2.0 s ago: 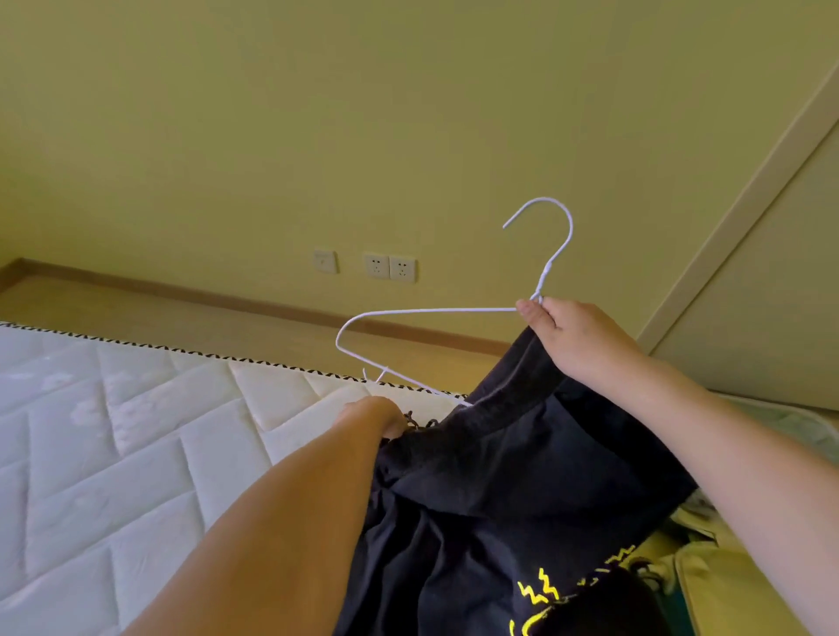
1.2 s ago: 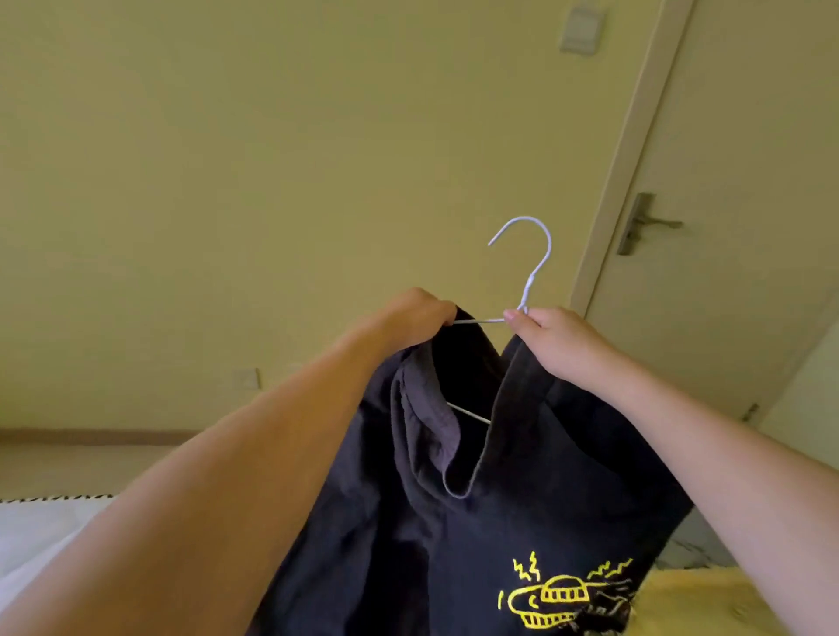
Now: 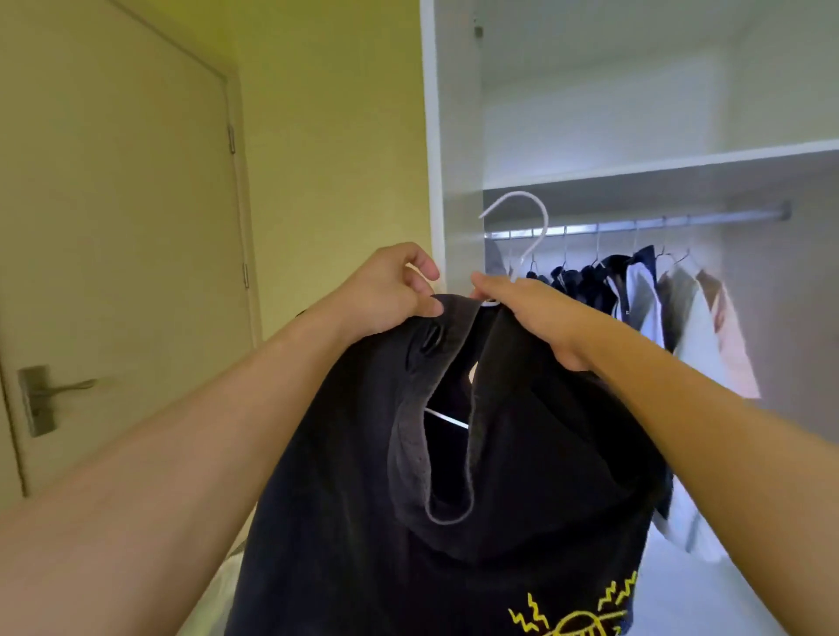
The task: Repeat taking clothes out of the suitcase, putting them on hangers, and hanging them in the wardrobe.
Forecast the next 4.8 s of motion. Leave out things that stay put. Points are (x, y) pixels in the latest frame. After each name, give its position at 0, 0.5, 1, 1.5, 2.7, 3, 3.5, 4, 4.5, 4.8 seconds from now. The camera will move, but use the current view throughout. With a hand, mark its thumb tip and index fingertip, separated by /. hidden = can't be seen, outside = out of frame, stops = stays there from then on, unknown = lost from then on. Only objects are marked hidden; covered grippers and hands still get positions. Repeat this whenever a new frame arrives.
black shorts with yellow print: (465, 492) (679, 441) (687, 382) outside (815, 322) (822, 306) (835, 324) (818, 328) (786, 307) (774, 303)
white wire hanger: (509, 288) (693, 287) (700, 267) (837, 206) (825, 217) outside outside (827, 221) (792, 209) (777, 205)
left hand: (442, 309)/(435, 282) (572, 314)/(562, 333) (633, 304)/(619, 319) (686, 281)/(682, 293) (728, 259)/(735, 257) (727, 261)/(726, 270) (717, 250)/(712, 258) (765, 249)/(756, 256) (740, 255)/(737, 262) (724, 258)/(716, 267)
right hand: (469, 273)/(463, 293) (655, 300)/(656, 314) (669, 290)/(673, 297) (827, 243)/(833, 256) (801, 236)/(798, 248) (813, 217)/(809, 222) (810, 242)/(811, 249) (804, 241)/(794, 255) (773, 221)/(770, 233) (768, 223)/(758, 226)

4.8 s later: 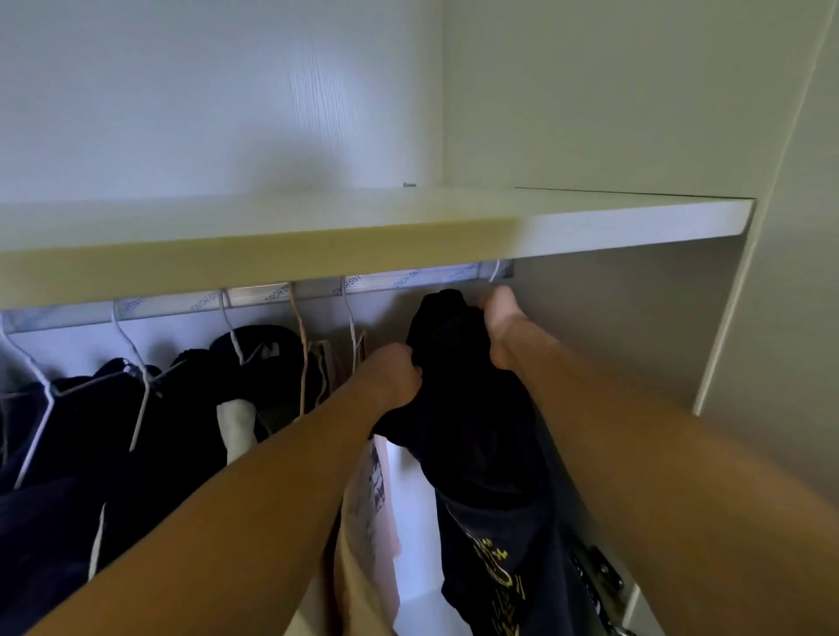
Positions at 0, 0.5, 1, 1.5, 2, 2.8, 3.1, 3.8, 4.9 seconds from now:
black shorts with yellow print: (485, 466) (470, 457) (492, 470) (495, 483) (477, 581) outside hidden hidden hidden
white wire hanger: (490, 283) (477, 318) (483, 327) (483, 327) (483, 327) hidden hidden hidden hidden
left hand: (416, 361)/(408, 368) (421, 378)/(420, 388) (437, 388)/(431, 397) (438, 393)/(432, 397) (335, 382)/(336, 371) unknown
right hand: (482, 296)/(466, 306) (468, 325)/(467, 326) (503, 334)/(495, 334) (512, 345)/(500, 348) (427, 360)/(430, 326) unknown

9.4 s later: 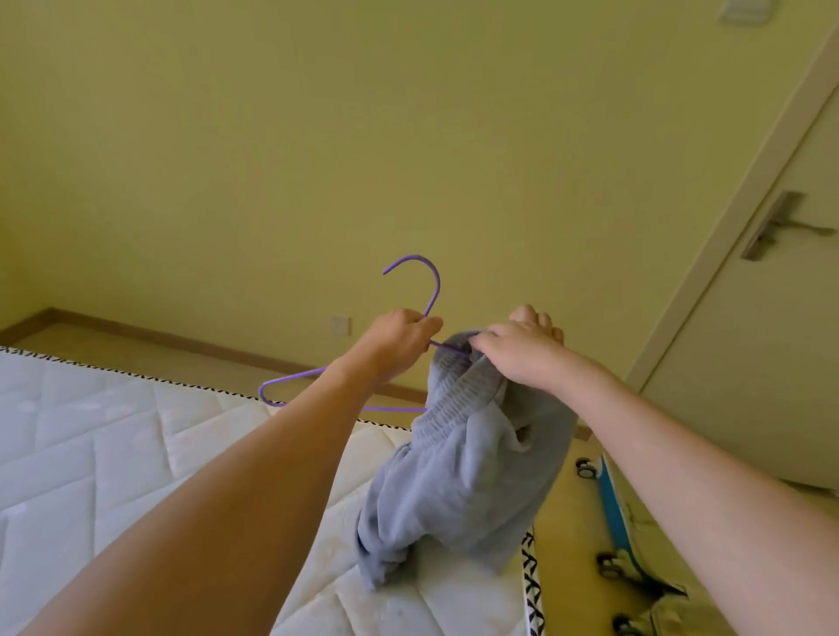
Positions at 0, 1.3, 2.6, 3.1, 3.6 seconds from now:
grey shorts: (465, 459) (753, 531) outside hidden hidden
purple hanger: (413, 348) (805, 340) outside hidden hidden
left hand: (436, 319)/(427, 348) (537, 401)/(553, 407) outside unknown
right hand: (482, 331)/(482, 345) (781, 302)/outside outside unknown

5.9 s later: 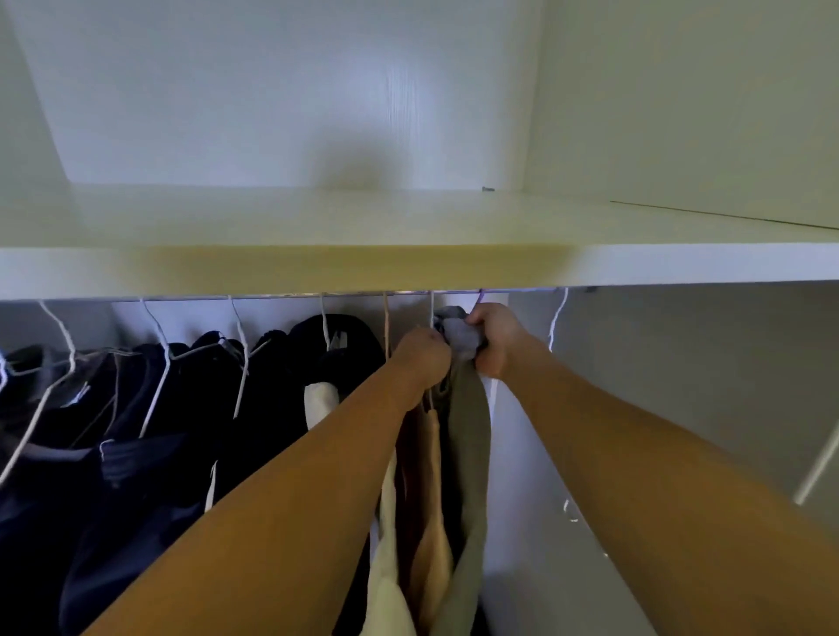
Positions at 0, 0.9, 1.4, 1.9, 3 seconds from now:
grey shorts: (465, 439) (464, 440) (468, 444) (472, 455) (479, 476)
purple hanger: (477, 306) (459, 328) stops
right hand: (467, 329)/(449, 319) (471, 367)/(466, 351) (486, 359)/(478, 361) (515, 367)/(501, 368) (542, 353)/(566, 344)

